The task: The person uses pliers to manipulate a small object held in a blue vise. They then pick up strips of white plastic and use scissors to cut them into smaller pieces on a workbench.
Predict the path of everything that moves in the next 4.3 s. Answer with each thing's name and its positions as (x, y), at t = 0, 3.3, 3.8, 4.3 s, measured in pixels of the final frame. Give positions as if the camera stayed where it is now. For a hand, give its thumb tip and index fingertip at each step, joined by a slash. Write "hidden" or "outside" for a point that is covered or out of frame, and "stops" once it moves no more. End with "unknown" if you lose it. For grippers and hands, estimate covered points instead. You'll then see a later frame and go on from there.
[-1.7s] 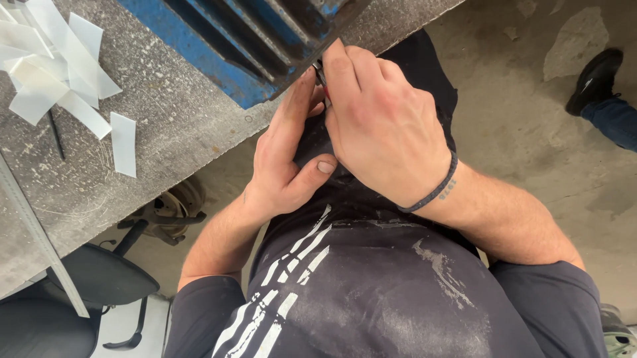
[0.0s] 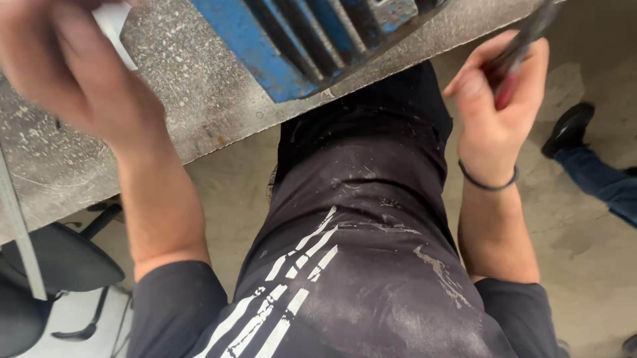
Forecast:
red-handled pliers: (518, 55) (425, 145) (409, 72) (413, 81)
right hand: (454, 72)/(468, 53) (410, 161)/(399, 144) (407, 87)/(384, 63) (407, 80)/(385, 72)

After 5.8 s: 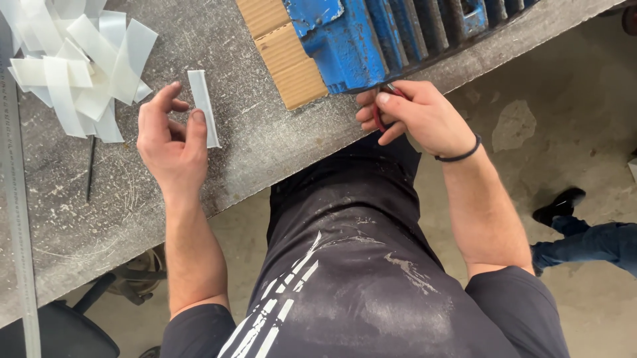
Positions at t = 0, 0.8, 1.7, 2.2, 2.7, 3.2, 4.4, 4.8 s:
red-handled pliers: (383, 101) (373, 167) (400, 93) (396, 190) (412, 92) (406, 84) (408, 78) (403, 121)
white plastic strip: (204, 107) (185, 101) stops
white plastic strip: hidden (300, 125) (212, 95) stops
white plastic strip: hidden hidden hidden (360, 143) (204, 87) (229, 91) stops
left hand: (198, 114)/(174, 84) (301, 124)/(305, 119) (279, 134)/(276, 113) (365, 172)/(374, 141) (210, 107)/(186, 73) (275, 132)/(274, 116) (238, 119)/(219, 88) (334, 151)/(339, 132)
right hand: (382, 96)/(364, 103) (378, 186)/(365, 178) (392, 89)/(386, 105) (393, 201)/(390, 202) (406, 104)/(389, 101) (398, 87)/(387, 101) (400, 68)/(389, 83) (399, 129)/(389, 141)

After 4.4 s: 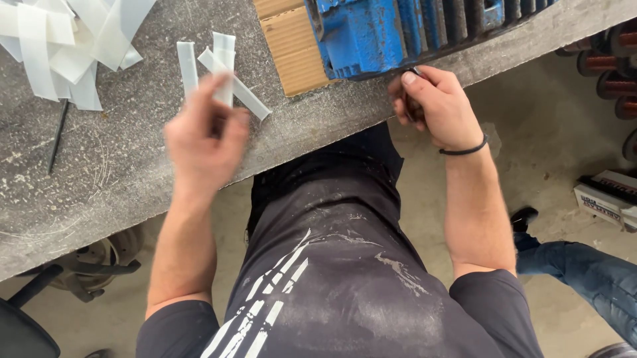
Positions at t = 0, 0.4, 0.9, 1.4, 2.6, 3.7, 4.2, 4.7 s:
red-handled pliers: (412, 87) (402, 129) (400, 85) (413, 80) (377, 177) (413, 88) (382, 178) (295, 135)
white plastic strip: (237, 86) (237, 86) (237, 86) (237, 86) (237, 86) (237, 86) (248, 94) hidden
white plastic strip: hidden hidden hidden hidden hidden hidden (350, 120) (243, 75)
left hand: (241, 109)/(225, 75) (336, 152)/(342, 133) (349, 145)/(352, 133) (349, 143)/(354, 131) (337, 129)/(336, 89) (243, 114)/(196, 56) (270, 107)/(234, 44) (208, 36)/(204, 31)
right hand: (406, 76)/(393, 91) (398, 136)/(387, 147) (401, 78)/(384, 84) (399, 73)/(399, 95) (371, 185)/(377, 186) (400, 84)/(397, 102) (376, 187)/(374, 197) (294, 150)/(291, 161)

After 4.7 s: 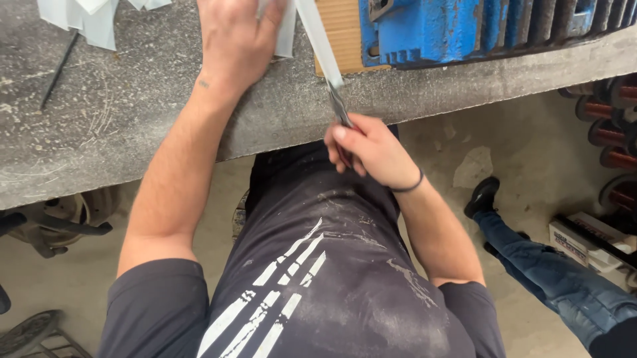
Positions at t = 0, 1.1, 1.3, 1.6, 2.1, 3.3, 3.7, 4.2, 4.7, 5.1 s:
red-handled pliers: (341, 117) (471, 85) (471, 82) (467, 82) (457, 81) (452, 174) (452, 129) (483, 77) (455, 177) (416, 137)
white plastic strip: (318, 40) outside stops
white plastic strip: hidden hidden hidden hidden hidden (458, 107) (470, 72) outside outside outside
white plastic strip: hidden hidden hidden hidden hidden hidden hidden hidden (436, 116) (338, 64)
left hand: outside (309, 47)/(303, 11) (307, 46)/(302, 13) (306, 46)/(302, 13) (301, 47)/(301, 13) (393, 171)/(425, 127) (367, 100)/(384, 76) (292, 35)/outside (394, 141)/(405, 116) (344, 68)/(351, 65)
right hand: (338, 132)/(330, 143) (469, 81)/(451, 83) (469, 77)/(451, 78) (467, 75)/(448, 79) (459, 76)/(436, 77) (446, 182)/(439, 189) (446, 145)/(429, 140) (482, 71)/(462, 78) (449, 187)/(447, 192) (419, 156)/(410, 146)

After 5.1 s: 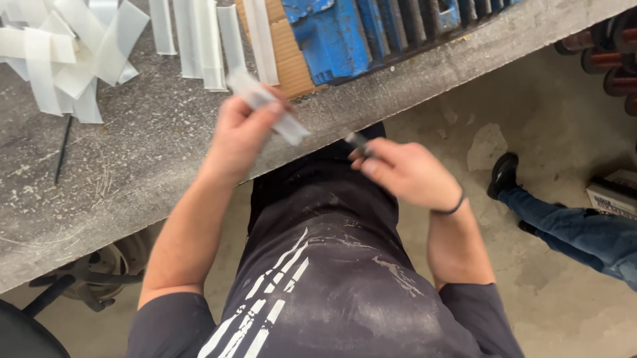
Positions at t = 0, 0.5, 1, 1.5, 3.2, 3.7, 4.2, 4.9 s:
red-handled pliers: (362, 148) (406, 80) (439, 163) (422, 99) (462, 74) (416, 156) (414, 92) (434, 67)
white plastic strip: (269, 107) (221, 59) (221, 59) hidden hidden hidden hidden hidden
white plastic strip: hidden hidden (417, 112) (236, 122) hidden hidden hidden hidden
white plastic strip: hidden hidden hidden hidden (432, 83) (386, 148) (147, 69) hidden
left hand: (276, 108)/(284, 103) (203, 92)/(160, 58) (360, 180)/(370, 150) (256, 106)/(256, 91) (169, 74)/(123, 49) (289, 151)/(285, 128) (144, 50)/(146, 58) (214, 116)/(215, 100)
right hand: (369, 164)/(360, 158) (398, 74)/(388, 82) (433, 177)/(430, 182) (414, 118)/(405, 121) (432, 87)/(440, 87) (396, 165)/(406, 165) (408, 106)/(397, 81) (430, 71)/(416, 68)

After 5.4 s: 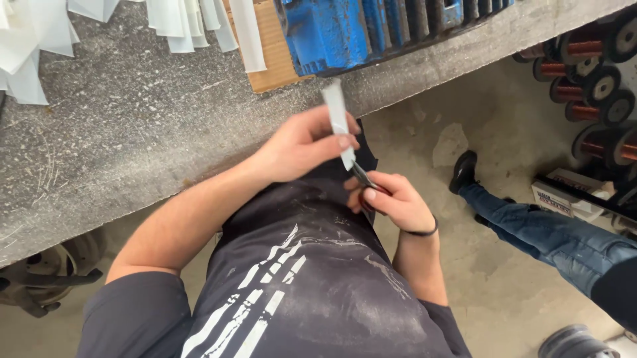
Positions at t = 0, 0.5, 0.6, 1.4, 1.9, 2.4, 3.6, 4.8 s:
red-handled pliers: (366, 181) (411, 80) (405, 75) (436, 119) (319, 132) (273, 128) (238, 91) (238, 91)
white plastic strip: (339, 124) (212, 96) (223, 98) (245, 100) (179, 95) (180, 123) (217, 150) (196, 151)
white plastic strip: hidden hidden hidden (419, 77) (256, 73) (140, 56) stops
left hand: (346, 149)/(353, 132) (232, 115)/(219, 109) (237, 114)/(224, 108) (252, 115)/(241, 110) (193, 101)/(202, 95) (188, 131)/(191, 118) (216, 166)/(207, 166) (181, 167)/(165, 174)
right hand: (370, 192)/(354, 185) (417, 77)/(401, 66) (420, 68)/(406, 58) (440, 125)/(427, 119) (324, 136)/(308, 135) (272, 136)/(264, 115) (226, 143)/(235, 133) (211, 144)/(220, 134)

